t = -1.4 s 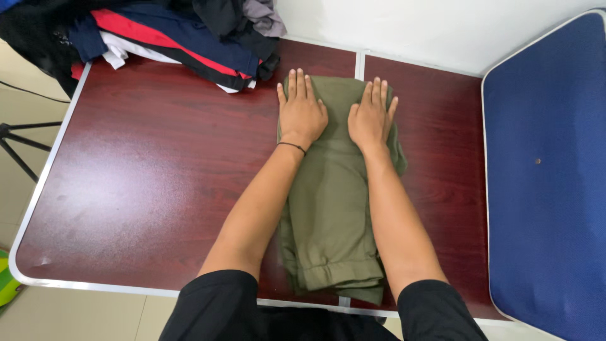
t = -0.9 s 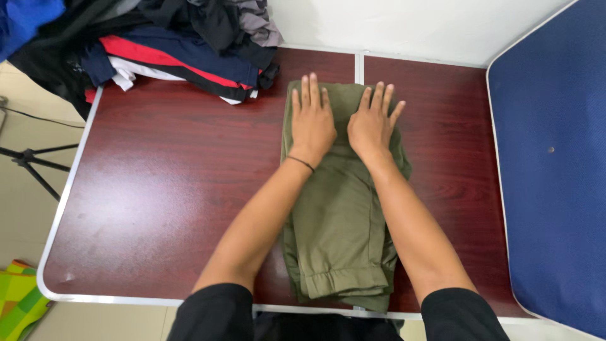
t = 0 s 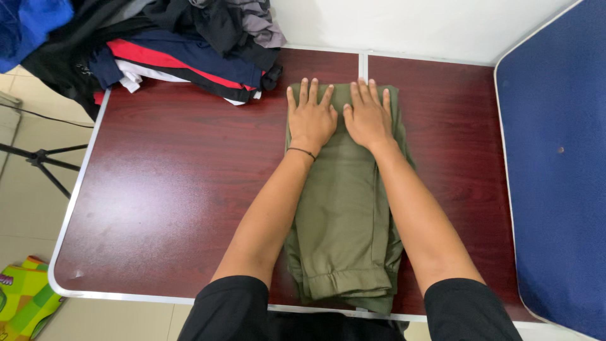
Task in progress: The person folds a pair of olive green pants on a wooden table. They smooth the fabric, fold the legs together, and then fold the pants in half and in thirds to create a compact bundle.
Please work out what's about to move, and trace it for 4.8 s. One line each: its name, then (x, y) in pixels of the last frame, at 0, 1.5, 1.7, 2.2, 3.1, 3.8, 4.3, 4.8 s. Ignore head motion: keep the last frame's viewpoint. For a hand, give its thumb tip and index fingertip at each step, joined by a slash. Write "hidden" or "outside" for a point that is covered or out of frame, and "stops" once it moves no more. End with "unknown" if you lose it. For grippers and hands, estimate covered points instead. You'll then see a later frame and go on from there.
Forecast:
olive green pants: (344, 194) (344, 194) (342, 189) (341, 162) (344, 153) (336, 152) (348, 153) (343, 145)
left hand: (332, 108)/(330, 85) (316, 130)/(302, 101) (314, 133)/(298, 103) (326, 131)/(312, 101) (328, 141)/(323, 110) (292, 168)/(293, 138) (313, 188)/(316, 157) (318, 195)/(314, 155)
right hand: (347, 105)/(356, 82) (353, 129)/(379, 106) (365, 127)/(394, 105) (355, 123)/(378, 102) (373, 129)/(391, 102) (374, 152)/(387, 125) (355, 171)/(372, 137) (331, 186)/(347, 148)

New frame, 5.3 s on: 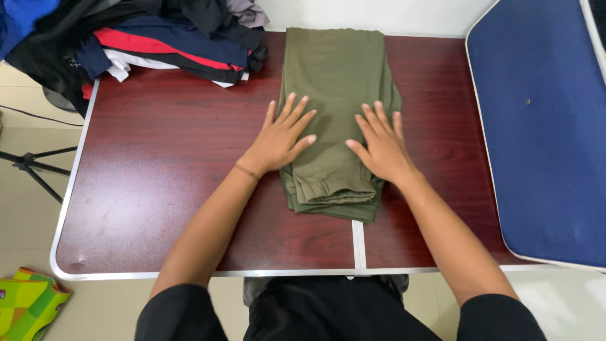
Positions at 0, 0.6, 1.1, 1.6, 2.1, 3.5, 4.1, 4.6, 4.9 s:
left hand: (312, 141)/(311, 112) (304, 121)/(286, 92) (346, 96)/(348, 81) (374, 87)/(386, 72) (352, 79)/(361, 60) (290, 154)/(306, 134) (295, 99)/(304, 103) (289, 111)/(287, 115) (294, 110)/(276, 83)
right hand: (351, 143)/(361, 116) (367, 113)/(384, 92) (365, 114)/(384, 93) (376, 119)/(392, 100) (371, 119)/(388, 98) (390, 164)/(369, 150) (383, 105)/(370, 110) (363, 115)/(360, 115) (370, 113)/(392, 96)

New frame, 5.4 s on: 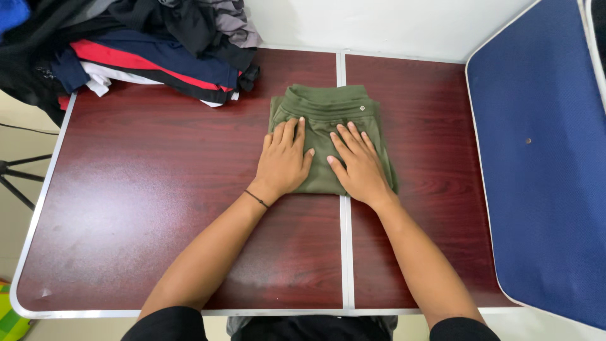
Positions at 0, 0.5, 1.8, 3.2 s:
left hand: (312, 152)/(302, 119) (300, 159)/(297, 131) (312, 113)/(305, 88) (308, 149)/(284, 105)
right hand: (330, 159)/(332, 133) (331, 159)/(332, 135) (332, 118)/(339, 92) (361, 141)/(378, 113)

